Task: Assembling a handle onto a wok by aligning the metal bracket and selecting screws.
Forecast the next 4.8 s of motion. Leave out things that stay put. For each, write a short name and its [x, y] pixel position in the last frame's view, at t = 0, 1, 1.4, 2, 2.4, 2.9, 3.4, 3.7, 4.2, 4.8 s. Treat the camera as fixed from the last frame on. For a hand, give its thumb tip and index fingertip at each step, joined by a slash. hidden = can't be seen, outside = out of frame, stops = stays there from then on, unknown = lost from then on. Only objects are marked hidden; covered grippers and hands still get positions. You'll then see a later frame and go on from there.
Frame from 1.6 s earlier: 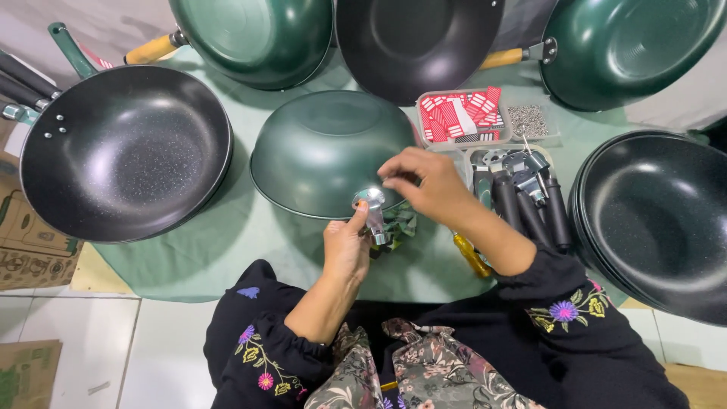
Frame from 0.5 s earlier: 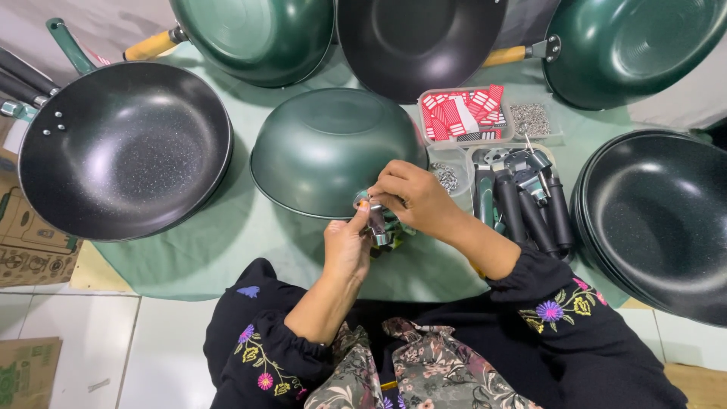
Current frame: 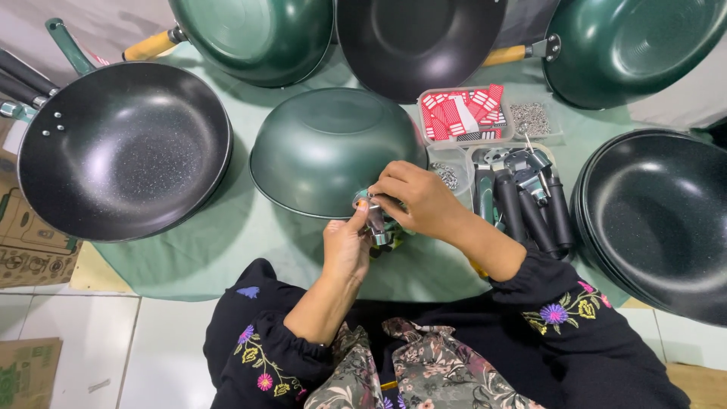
left hand: [364, 205]/[363, 201] [363, 205]/[362, 202] [363, 204]/[361, 202] [363, 204]/[363, 205] [364, 204]/[362, 205] [364, 204]/[365, 207] stops

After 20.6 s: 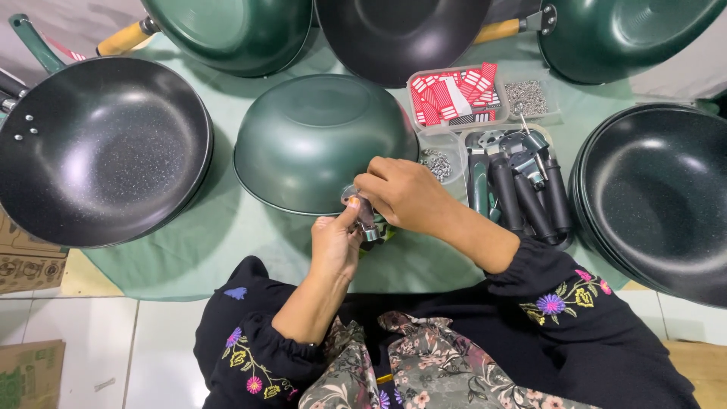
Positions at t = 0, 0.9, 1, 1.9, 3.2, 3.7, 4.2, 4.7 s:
right hand: [360, 189]/[365, 189] [359, 188]/[363, 188] [361, 189]/[364, 190] [359, 188]/[363, 189] [354, 186]/[360, 187] [353, 186]/[360, 186] [354, 187]/[363, 186] [447, 128]/[446, 125]

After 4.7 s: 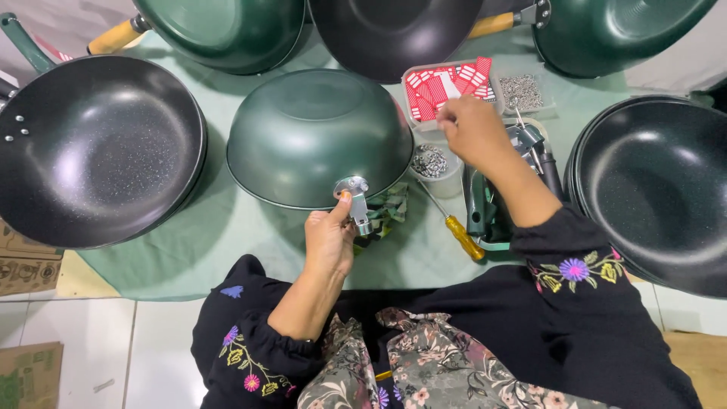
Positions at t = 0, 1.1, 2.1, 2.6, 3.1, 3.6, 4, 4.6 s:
silver metal handle bracket: [357, 201] [354, 192] [355, 193] [349, 195] [349, 197] [353, 197] [358, 197] [344, 191]
left hand: [349, 195]/[347, 194] [335, 191]/[334, 197] [336, 188]/[334, 191] [330, 188]/[330, 192] [329, 188]/[328, 190] [334, 192]/[332, 192] [339, 192]/[336, 195] [325, 187]/[321, 189]
right hand: [442, 125]/[442, 122] [429, 154]/[429, 152] [355, 228]/[357, 221] [342, 223]/[343, 218] [369, 288]/[369, 282] [378, 302]/[380, 294] [351, 233]/[359, 229] [370, 221]/[383, 214]

